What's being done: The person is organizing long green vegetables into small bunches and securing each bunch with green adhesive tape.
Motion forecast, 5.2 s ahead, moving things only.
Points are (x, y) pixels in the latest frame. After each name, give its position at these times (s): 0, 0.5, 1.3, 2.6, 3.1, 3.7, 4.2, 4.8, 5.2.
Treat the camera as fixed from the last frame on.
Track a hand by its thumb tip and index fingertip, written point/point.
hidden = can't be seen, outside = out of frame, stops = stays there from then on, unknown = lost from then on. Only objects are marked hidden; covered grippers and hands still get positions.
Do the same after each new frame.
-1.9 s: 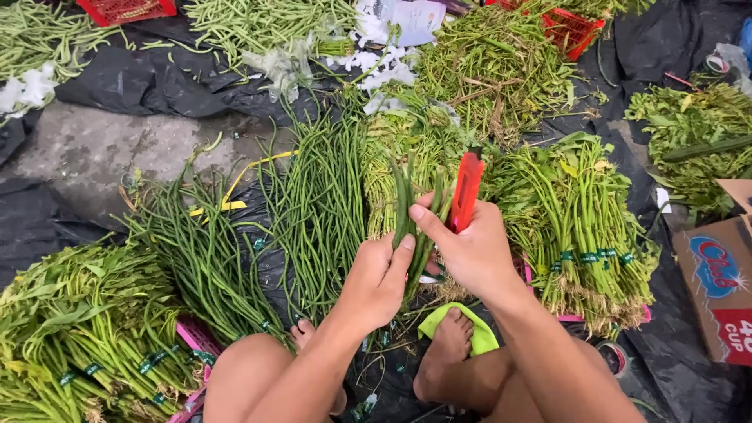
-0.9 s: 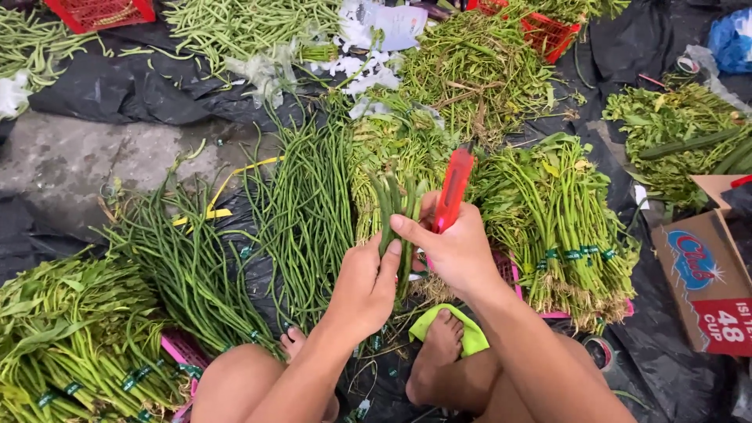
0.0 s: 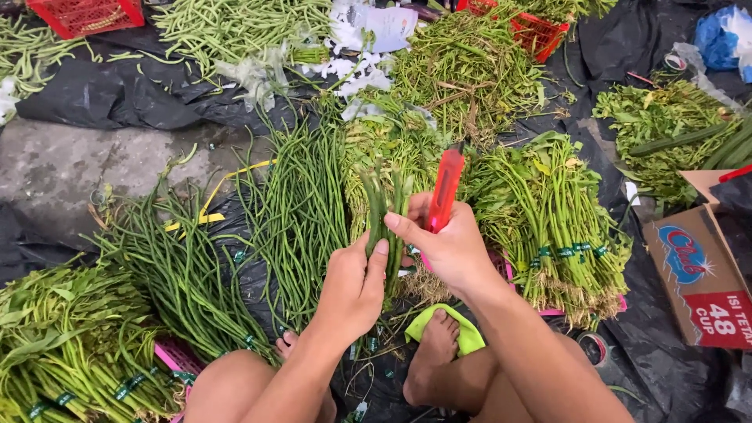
bunch of long green beans: (385, 233) (383, 232) (379, 235) (377, 232) (363, 235) (316, 237) (314, 237) (317, 237) (323, 240)
red utility knife: (445, 192) (440, 191) (448, 191) (453, 187) (445, 193) (437, 198) (415, 231) stops
green printed tape roll: (408, 261) (405, 260) (401, 262) (399, 276) (389, 292) (365, 282) (367, 292) (372, 303) (373, 302)
left hand: (379, 234)/(400, 262) (377, 234)/(400, 255) (375, 234)/(394, 267) (379, 236)/(398, 262) (388, 234)/(393, 250) (354, 229)/(353, 229) (343, 228)/(343, 249) (347, 229)/(347, 247) (366, 238)/(368, 241)
right hand: (389, 218)/(403, 219) (383, 214)/(393, 223) (389, 213)/(401, 224) (396, 213)/(402, 210) (390, 216)/(395, 214) (451, 209)/(423, 208) (429, 237)/(412, 222) (437, 230)/(416, 231) (431, 236)/(417, 228)

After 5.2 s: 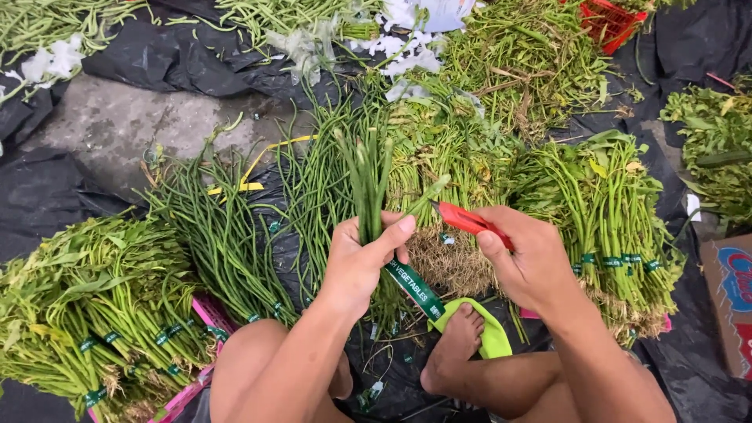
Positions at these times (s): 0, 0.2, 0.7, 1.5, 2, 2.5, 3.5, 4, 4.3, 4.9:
bunch of long green beans: (370, 221) (378, 221) (383, 224) (384, 226) (383, 225) (381, 226) (404, 235) (402, 234) (381, 230) (373, 230)
red utility knife: (470, 222) (470, 223) (472, 225) (495, 208) (507, 194) (478, 234) (485, 212) (507, 200) (499, 209) (511, 213)
green printed tape roll: (414, 289) (414, 297) (414, 308) (415, 309) (414, 320) (412, 318) (418, 306) (425, 304) (416, 293) (410, 287)
left hand: (414, 224)/(414, 227) (414, 225)/(419, 234) (417, 225)/(428, 236) (412, 228)/(429, 236) (407, 231)/(425, 246) (412, 236)/(427, 242) (442, 254)/(436, 249) (436, 240)/(438, 250) (417, 230)/(420, 233) (412, 232)/(414, 228)
right hand: (485, 229)/(467, 219) (485, 231)/(468, 221) (489, 234)/(470, 223) (518, 215)/(486, 214) (525, 201)/(499, 199) (492, 240)/(472, 232) (446, 238)/(450, 235) (464, 221)/(460, 215) (510, 217)/(483, 223) (518, 214)/(493, 218)

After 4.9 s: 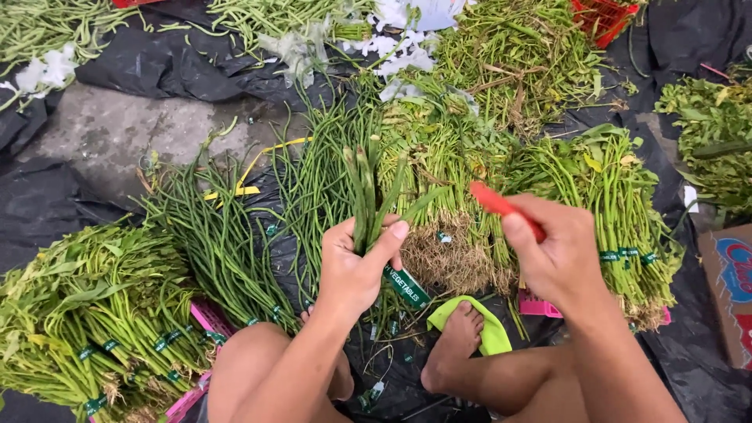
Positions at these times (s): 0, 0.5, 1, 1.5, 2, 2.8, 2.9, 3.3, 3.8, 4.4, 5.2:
bunch of long green beans: (367, 229) (368, 231) (368, 228) (379, 232) (382, 234) (383, 235) (381, 235) (378, 232) (382, 234) (385, 236) (397, 239)
red utility knife: (503, 208) (491, 218) (483, 215) (472, 228) (471, 230) (481, 223) (486, 217) (489, 220) (469, 234) (485, 204) (518, 228)
green printed tape roll: (405, 286) (406, 286) (409, 294) (410, 302) (411, 304) (413, 304) (413, 304) (411, 300) (412, 309) stops
left hand: (405, 230)/(408, 226) (407, 230)/(409, 228) (400, 227)/(409, 235) (407, 241)/(414, 242) (410, 244)/(418, 248) (417, 240)/(422, 249) (416, 240)/(421, 248) (416, 236)/(421, 245) (414, 241)/(421, 251) (413, 253)/(418, 252) (428, 253)/(429, 263)
right hand: (509, 209)/(487, 214) (499, 221)/(476, 217) (490, 223)/(469, 207) (474, 242)/(470, 175) (472, 243)/(457, 192) (478, 226)/(466, 191) (486, 220)/(496, 163) (498, 229)/(481, 182) (475, 242)/(458, 187) (490, 221)/(500, 162) (476, 230)/(470, 208)

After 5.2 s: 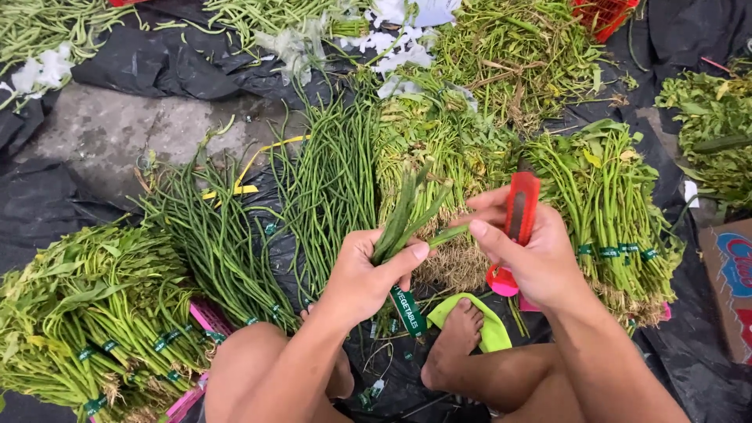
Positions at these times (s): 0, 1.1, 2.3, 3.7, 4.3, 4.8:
bunch of long green beans: (395, 235) (411, 239) (346, 217) (349, 223) (312, 206) (429, 259)
red utility knife: (518, 223) (501, 224) (459, 255) (474, 255) (599, 181) (491, 231)
green printed tape roll: (407, 309) (416, 319) (415, 276) (414, 255) (525, 229) (474, 233)
left hand: (427, 250)/(428, 260) (440, 249)/(439, 264) (374, 202)/(399, 235) (362, 205)/(383, 221) (336, 194)/(362, 199) (435, 282)/(456, 289)
right hand: (476, 226)/(470, 204) (451, 231)/(454, 231) (418, 291)/(425, 252) (441, 293)/(437, 270) (559, 193)/(552, 133) (452, 249)/(452, 242)

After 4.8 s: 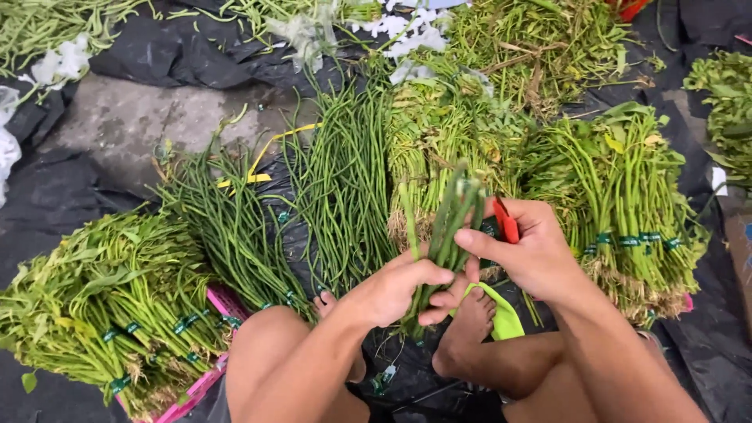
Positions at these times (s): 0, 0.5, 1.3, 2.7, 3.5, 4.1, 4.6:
bunch of long green beans: (441, 249) (430, 251) (428, 250) (154, 194) (158, 212) (388, 218) (404, 226)
red utility knife: (505, 221) (511, 219) (507, 222) (584, 224) (438, 145) (443, 193) (498, 175)
green printed tape roll: (488, 223) (476, 201) (473, 202) (493, 263) (418, 165) (427, 204) (466, 172)
single long green bean: hidden (453, 272) (452, 268) (419, 296) hidden hidden hidden
left hand: (446, 272)/(468, 280) (434, 267)/(476, 278) (433, 269)/(474, 283) (173, 185)/(185, 200) (177, 187)/(211, 216) (405, 238)/(402, 260) (423, 243)/(403, 272)
right hand: (465, 240)/(465, 232) (459, 233)/(462, 235) (456, 244)/(461, 240) (611, 260)/(559, 273) (386, 143)/(412, 109) (396, 213)/(391, 210) (454, 159)/(439, 175)

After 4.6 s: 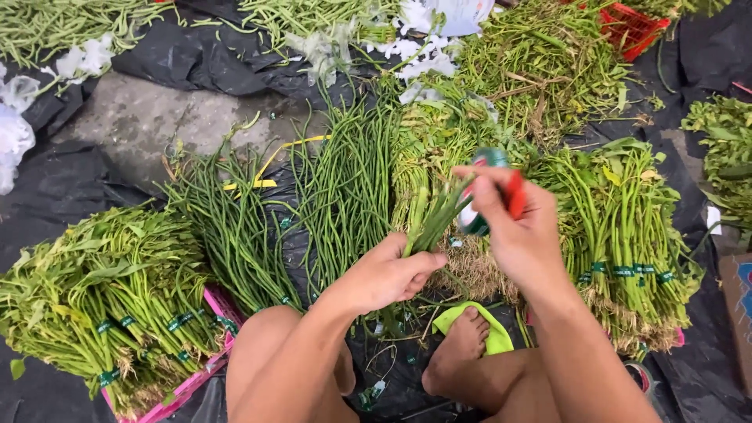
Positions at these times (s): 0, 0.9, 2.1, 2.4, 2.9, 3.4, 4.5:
bunch of long green beans: (421, 237) (428, 248) (443, 235) (403, 218) (368, 217) (367, 220) (357, 222)
red utility knife: (515, 195) (501, 228) (500, 210) (518, 215) (521, 277) (494, 314) (445, 270)
green printed tape roll: (484, 190) (505, 156) (479, 177) (475, 201) (459, 245) (455, 278) (413, 248)
left hand: (437, 255)/(418, 281) (447, 271)/(427, 293) (454, 252)/(455, 261) (423, 225)/(425, 225) (399, 211)/(415, 217) (407, 217)/(405, 217) (399, 216)/(399, 212)
right hand: (474, 177)/(458, 191) (454, 205)/(448, 199) (457, 209)/(458, 230) (457, 210)/(492, 137) (459, 276)/(470, 205) (447, 310)/(445, 238) (421, 264)/(414, 236)

